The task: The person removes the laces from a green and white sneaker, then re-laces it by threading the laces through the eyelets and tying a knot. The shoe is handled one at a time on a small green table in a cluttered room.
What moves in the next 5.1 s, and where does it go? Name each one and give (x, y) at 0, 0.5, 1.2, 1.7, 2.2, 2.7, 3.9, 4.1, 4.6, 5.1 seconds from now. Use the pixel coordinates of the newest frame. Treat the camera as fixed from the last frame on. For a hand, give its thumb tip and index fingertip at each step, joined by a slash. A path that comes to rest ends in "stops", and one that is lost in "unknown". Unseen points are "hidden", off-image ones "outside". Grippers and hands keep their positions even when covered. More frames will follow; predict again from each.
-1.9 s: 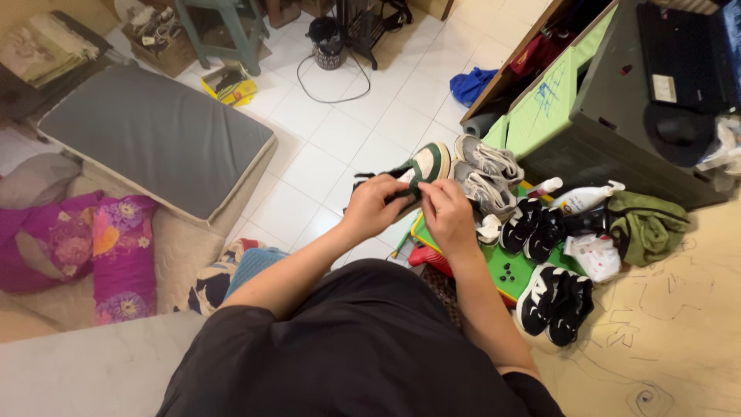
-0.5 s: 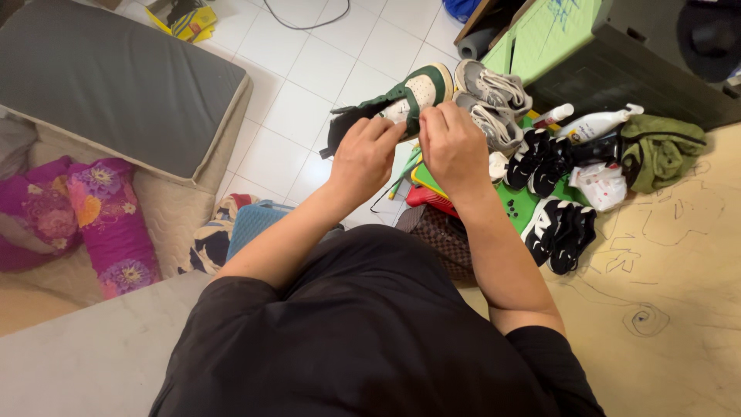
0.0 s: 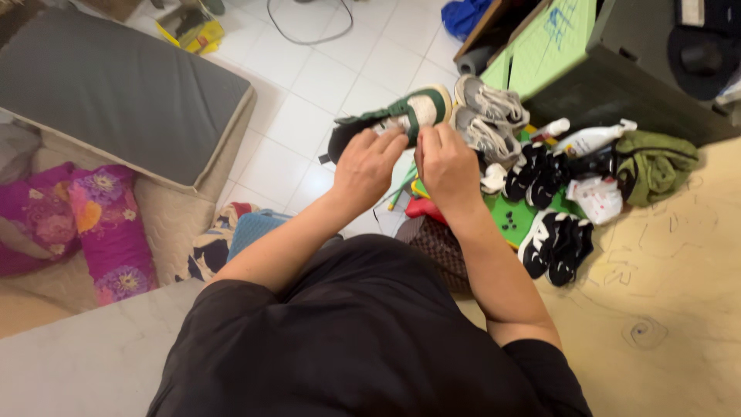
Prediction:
green and white sneaker: (390, 123) (392, 147) (391, 152) (400, 172) (396, 177) (386, 156) (408, 170) (411, 169) (416, 175) (416, 182)
dark green shoelace: (411, 125) (413, 144) (374, 213) (375, 214) (377, 216) (379, 211) (413, 161) (415, 160) (422, 164) (425, 171)
left hand: (391, 154)/(404, 140) (391, 169)/(401, 160) (389, 179)/(389, 178) (388, 194)/(387, 194) (386, 200)/(384, 200) (377, 174)/(387, 174) (408, 164)/(413, 154) (411, 165)/(414, 159) (417, 170)/(420, 163) (418, 179)/(424, 169)
right hand: (421, 139)/(425, 142) (420, 160)/(421, 161) (406, 178)/(404, 165) (413, 192)/(406, 187) (404, 194)/(405, 190) (406, 181)/(410, 163) (427, 168)/(435, 128) (427, 167)/(437, 127) (431, 167)/(444, 129) (440, 166)/(444, 136)

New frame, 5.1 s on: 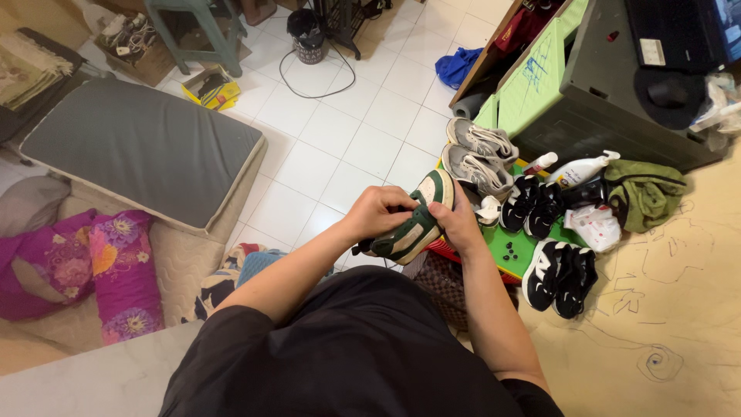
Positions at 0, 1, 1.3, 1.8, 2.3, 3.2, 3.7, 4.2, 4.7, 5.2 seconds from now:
green and white sneaker: (411, 219) (413, 224) (424, 221) (412, 225) (417, 223) (404, 226) (391, 235) (373, 223) (386, 213) (383, 218)
dark green shoelace: (418, 208) (419, 210) (415, 202) (399, 192) (401, 201) (396, 202) (406, 191) (420, 211) (402, 207) (395, 203)
left hand: (412, 216)/(417, 207) (411, 217)/(413, 212) (393, 203)/(389, 203) (355, 156)/(358, 165) (391, 200)/(392, 170) (380, 217)/(396, 176) (381, 221)/(408, 192) (355, 210)/(372, 195) (372, 208)/(379, 196) (369, 218)/(367, 203)
right hand: (432, 203)/(435, 176) (436, 208)/(439, 179) (456, 204)/(454, 182) (444, 203)/(427, 189) (452, 199)/(436, 193) (436, 201)/(446, 173) (401, 212)/(401, 191) (470, 176)/(472, 176) (394, 216)/(405, 206) (396, 216)/(397, 203)

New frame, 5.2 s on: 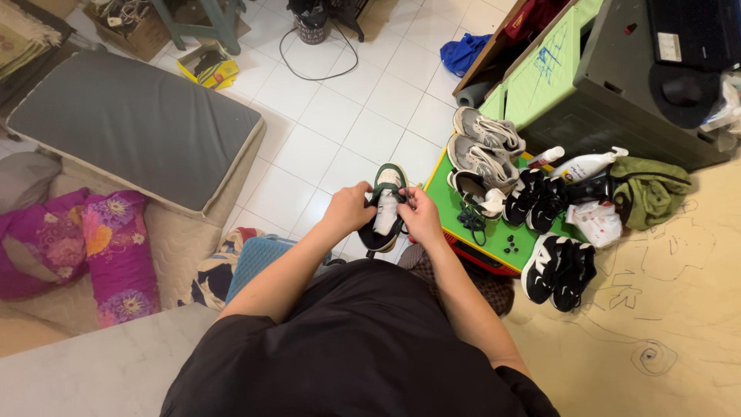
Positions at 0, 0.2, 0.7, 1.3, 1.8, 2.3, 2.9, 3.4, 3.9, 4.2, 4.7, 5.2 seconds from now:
green and white sneaker: (386, 207) (386, 207) (382, 198) (395, 192) (391, 192) (403, 189) (410, 189) (412, 189) (415, 188) (413, 190) (413, 194) (409, 205)
dark green shoelace: (398, 193) (400, 195) (414, 192) (407, 188) (433, 212) (411, 178) (415, 181) (421, 180) (421, 181) (420, 178) (421, 184) (415, 193)
left hand: (372, 208)/(370, 192) (371, 203)/(371, 194) (370, 191)/(370, 185) (380, 188)/(382, 176) (376, 188)/(380, 173) (391, 196)/(398, 177) (395, 200)/(405, 179) (399, 206)/(413, 182) (401, 198)/(414, 177) (402, 195)/(412, 178) (404, 201)/(414, 185) (396, 213)/(407, 189)
right hand: (398, 206)/(400, 193) (400, 205)/(402, 193) (429, 188)/(427, 185) (405, 194)/(409, 190) (466, 180)/(464, 174) (406, 187)/(410, 183) (413, 187)/(416, 185) (418, 188)/(420, 187) (418, 185)/(420, 183) (417, 187)/(419, 185) (420, 190)/(423, 189) (417, 197)/(417, 189)

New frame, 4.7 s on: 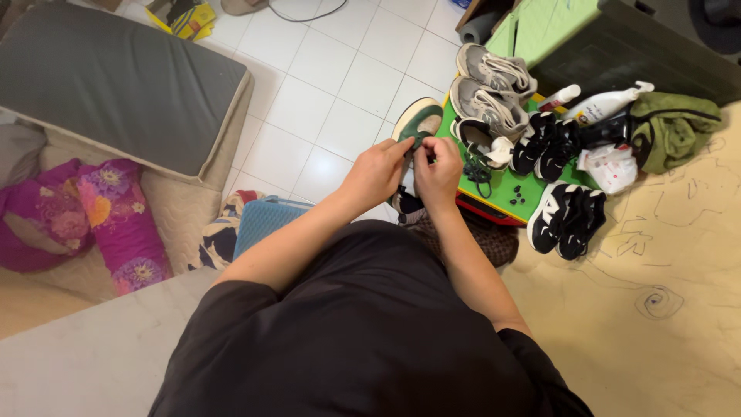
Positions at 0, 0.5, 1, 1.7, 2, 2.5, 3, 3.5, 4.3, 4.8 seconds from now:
green and white sneaker: (412, 151) (408, 162) (400, 174) (384, 159) (390, 163) (390, 155) (383, 162) (372, 167) (424, 170) (413, 169)
dark green shoelace: (420, 139) (414, 149) (422, 144) (388, 137) (393, 143) (390, 136) (377, 143) (362, 146) (362, 131) (387, 151)
left hand: (403, 159)/(413, 140) (394, 172)/(406, 145) (390, 178)/(395, 160) (368, 152)/(375, 139) (375, 159)/(380, 143) (375, 156)/(376, 140) (371, 150)/(364, 139) (344, 147)/(345, 146) (292, 83)/(280, 67) (370, 132)/(368, 131)
right hand: (420, 145)/(423, 144) (417, 154)/(416, 144) (445, 122)/(441, 124) (404, 151)/(421, 113) (402, 160)/(406, 151) (404, 160)/(404, 140) (397, 149)/(391, 137) (385, 156)/(379, 143) (443, 167)/(441, 151) (432, 170)/(432, 155)

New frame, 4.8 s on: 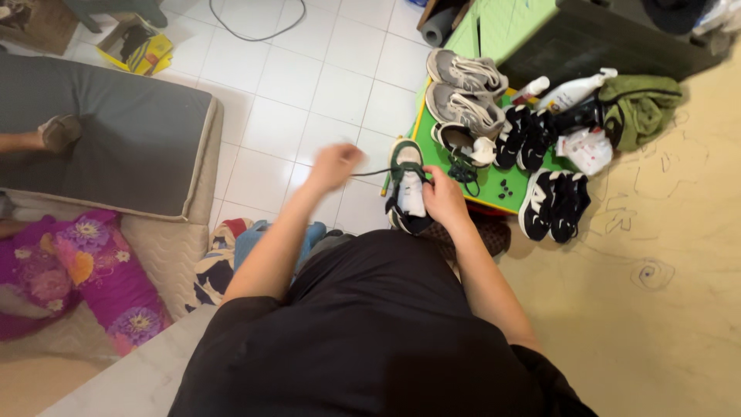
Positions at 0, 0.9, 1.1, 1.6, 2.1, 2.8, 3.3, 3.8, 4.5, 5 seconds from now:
green and white sneaker: (408, 186) (415, 180) (417, 180) (420, 194) (411, 194) (388, 162) (368, 152) (409, 171) (422, 166) (424, 157)
dark green shoelace: (380, 171) (388, 191) (389, 187) (397, 157) (393, 182) (429, 174) (398, 141) (394, 163) (393, 169) (394, 140)
left hand: (360, 156)/(358, 154) (396, 165)/(394, 178) (392, 164)/(392, 174) (382, 146)/(379, 144) (407, 161)/(401, 160) (372, 128)/(369, 132) (353, 120)/(347, 119) (391, 146)/(393, 148) (388, 151)/(392, 154) (383, 127)/(379, 135)
right hand: (426, 185)/(424, 170) (432, 188)/(433, 171) (435, 188)/(436, 171) (436, 199)/(437, 185) (435, 194)/(424, 185) (450, 196)/(449, 186) (495, 162)/(494, 169) (419, 202)/(422, 184) (435, 189)/(434, 180) (435, 183)/(443, 178)

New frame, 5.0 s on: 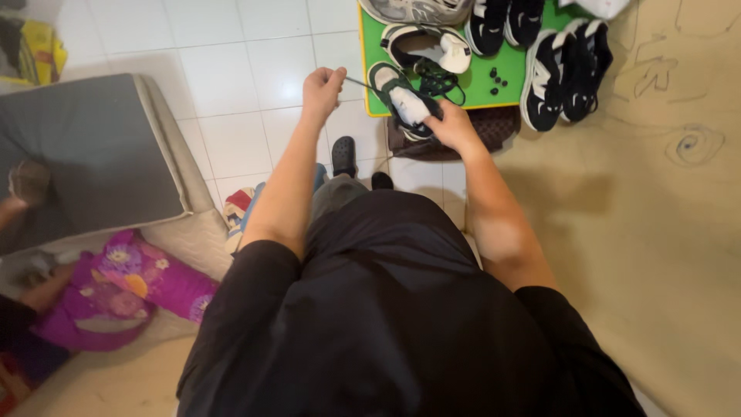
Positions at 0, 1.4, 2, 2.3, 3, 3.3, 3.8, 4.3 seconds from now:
green and white sneaker: (404, 102) (391, 142) stops
dark green shoelace: (360, 83) (319, 32) (393, 17) (400, 28) (376, 72) (376, 73) (384, 45) (385, 52)
left hand: (340, 74)/(340, 84) outside (388, 40)/(390, 30) (395, 59)/(393, 49) (370, 61)/(375, 43) (369, 67)/(369, 59) (364, 50)/(370, 31) (358, 51)/(352, 13)
right hand: (425, 119)/(433, 105) (496, 20)/(496, 0) (423, 4)/outside (420, 12)/outside (382, 78)/(374, 62) (379, 82)/(371, 60) (402, 46)/(391, 41) (397, 50)/(392, 48)

